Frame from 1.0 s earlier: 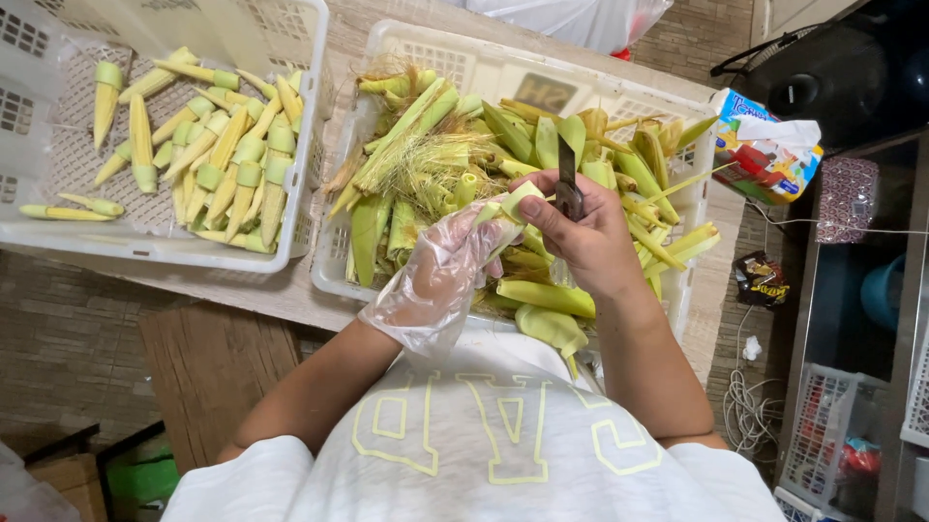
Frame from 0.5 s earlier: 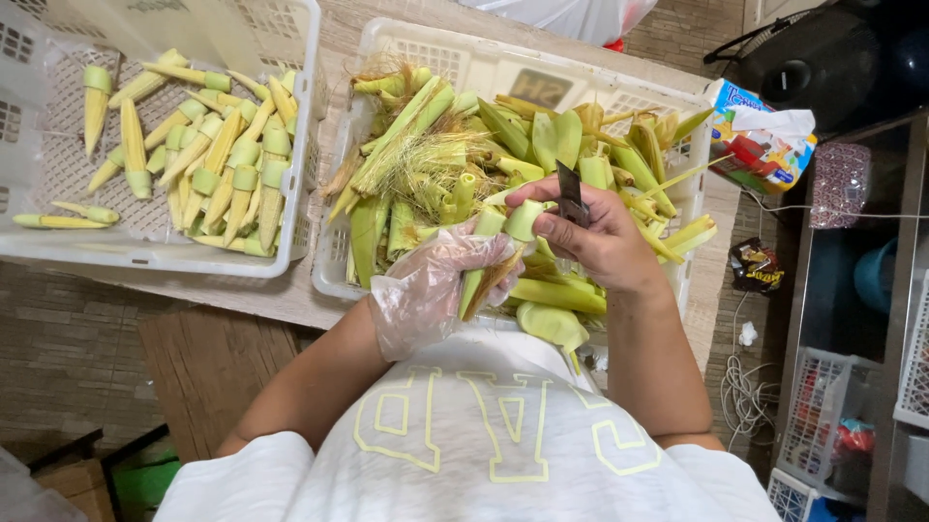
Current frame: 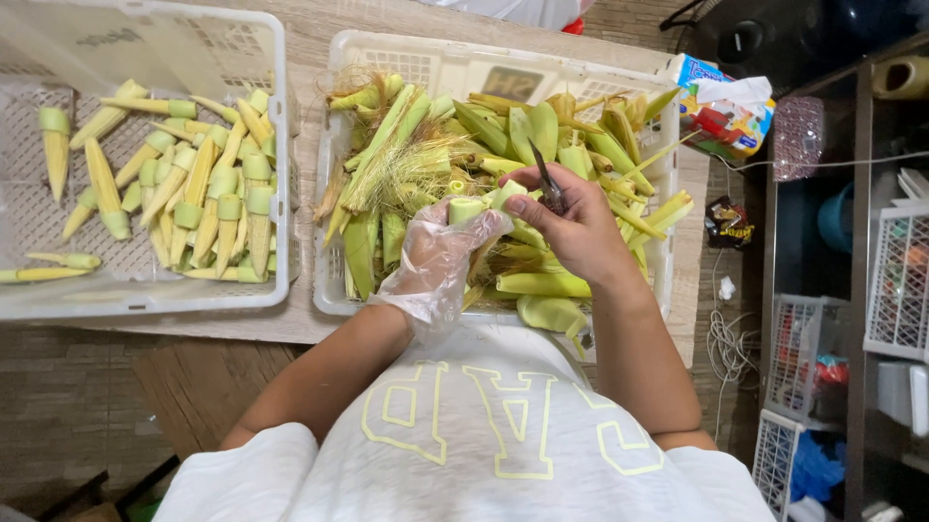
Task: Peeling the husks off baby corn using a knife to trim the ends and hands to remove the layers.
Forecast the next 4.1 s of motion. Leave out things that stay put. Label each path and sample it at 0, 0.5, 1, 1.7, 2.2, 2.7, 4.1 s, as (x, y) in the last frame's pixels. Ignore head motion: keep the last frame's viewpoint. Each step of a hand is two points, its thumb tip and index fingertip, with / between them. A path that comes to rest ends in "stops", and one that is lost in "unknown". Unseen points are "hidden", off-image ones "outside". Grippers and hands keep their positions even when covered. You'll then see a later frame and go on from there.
small knife: (547, 181) (598, 173) (551, 194) (621, 164) hidden hidden hidden
baby corn with green stub: (501, 206) (520, 193) (509, 202) (541, 173) hidden hidden hidden
rolled green corn husk: (464, 218) (458, 201) (444, 206) (181, 108) (146, 152) stops
left hand: (495, 221)/(490, 211) (487, 194)/(497, 200) (467, 190)/(477, 186) (231, 81)/(203, 75) (248, 96)/(338, 72) (386, 159)/(441, 128) (390, 215)/(465, 187)
right hand: (507, 201)/(508, 179) (562, 170)/(555, 149) (541, 178)/(531, 195) (580, 164)/(579, 152) (476, 165)/(494, 123) (481, 162)/(484, 147) (521, 105)/(520, 122)

